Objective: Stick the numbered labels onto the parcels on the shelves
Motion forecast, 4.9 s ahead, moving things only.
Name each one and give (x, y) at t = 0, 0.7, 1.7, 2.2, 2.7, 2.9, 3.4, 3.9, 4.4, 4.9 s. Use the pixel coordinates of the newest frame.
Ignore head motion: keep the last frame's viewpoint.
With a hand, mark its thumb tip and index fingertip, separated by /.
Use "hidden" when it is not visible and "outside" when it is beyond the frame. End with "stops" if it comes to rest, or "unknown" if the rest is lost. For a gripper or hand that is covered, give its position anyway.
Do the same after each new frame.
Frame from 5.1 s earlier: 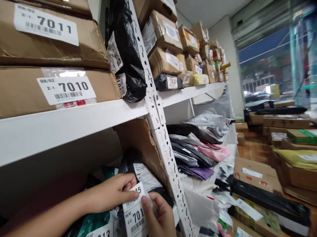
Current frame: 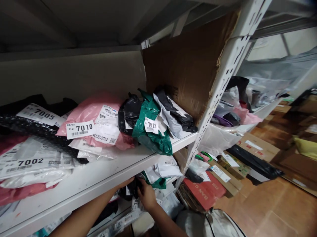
strip of numbered labels: (136, 204) (144, 197) (147, 198) (145, 198) (143, 199) (143, 199) (140, 203) (136, 209) (142, 226) (145, 216)
small black plastic parcel: (133, 186) (139, 181) (136, 190) (136, 191) (133, 193) (129, 198) (129, 198) hidden hidden hidden
white label 7013: hidden hidden hidden hidden hidden (141, 188) (137, 190) (135, 190) (131, 191) hidden
right hand: (139, 188)/(137, 178) (139, 185)/(143, 174) (150, 166)/(148, 172) unknown

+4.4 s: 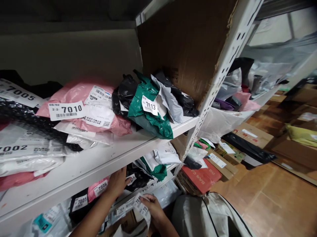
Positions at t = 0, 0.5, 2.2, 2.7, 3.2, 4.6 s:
strip of numbered labels: (142, 211) (146, 201) (139, 185) (141, 187) (158, 198) (159, 193)
left hand: (128, 175)/(130, 166) (135, 174)/(139, 177) (138, 168)/(137, 170) (138, 164)/(140, 164) (145, 171)/(150, 169) (150, 171)/(149, 169)
right hand: (141, 196)/(142, 200) (144, 183)/(142, 184) (141, 170)/(138, 174) (140, 171)/(141, 175) (159, 191)/(160, 193) (157, 178)/(159, 183)

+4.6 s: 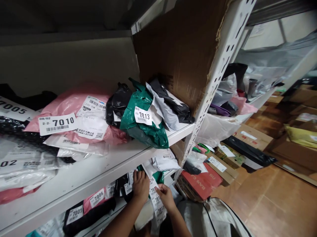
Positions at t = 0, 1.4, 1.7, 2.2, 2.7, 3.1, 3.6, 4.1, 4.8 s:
strip of numbered labels: (157, 203) (174, 172) (173, 173) (159, 186) (157, 186) (155, 185) (162, 200) (172, 191) (163, 180)
small green plastic parcel: (157, 176) (163, 182) (164, 180) stops
white label 7017: hidden hidden hidden (161, 187) (152, 173) (150, 174) (151, 176) (154, 177) (151, 182)
left hand: (148, 178)/(147, 177) (143, 181)/(153, 179) (143, 182)/(154, 178) (147, 170)/(150, 171) (150, 170)/(148, 173) (149, 171)/(148, 172) (149, 174)/(148, 174) (156, 165)/(160, 168) (158, 165)/(158, 167)
right hand: (155, 186)/(158, 191) (180, 157)/(175, 157) (179, 157)/(174, 159) (158, 176)/(160, 180) (156, 175)/(155, 179) (155, 171)/(157, 180) (161, 184)/(169, 195) (174, 181)/(173, 187) (164, 169)/(162, 174)

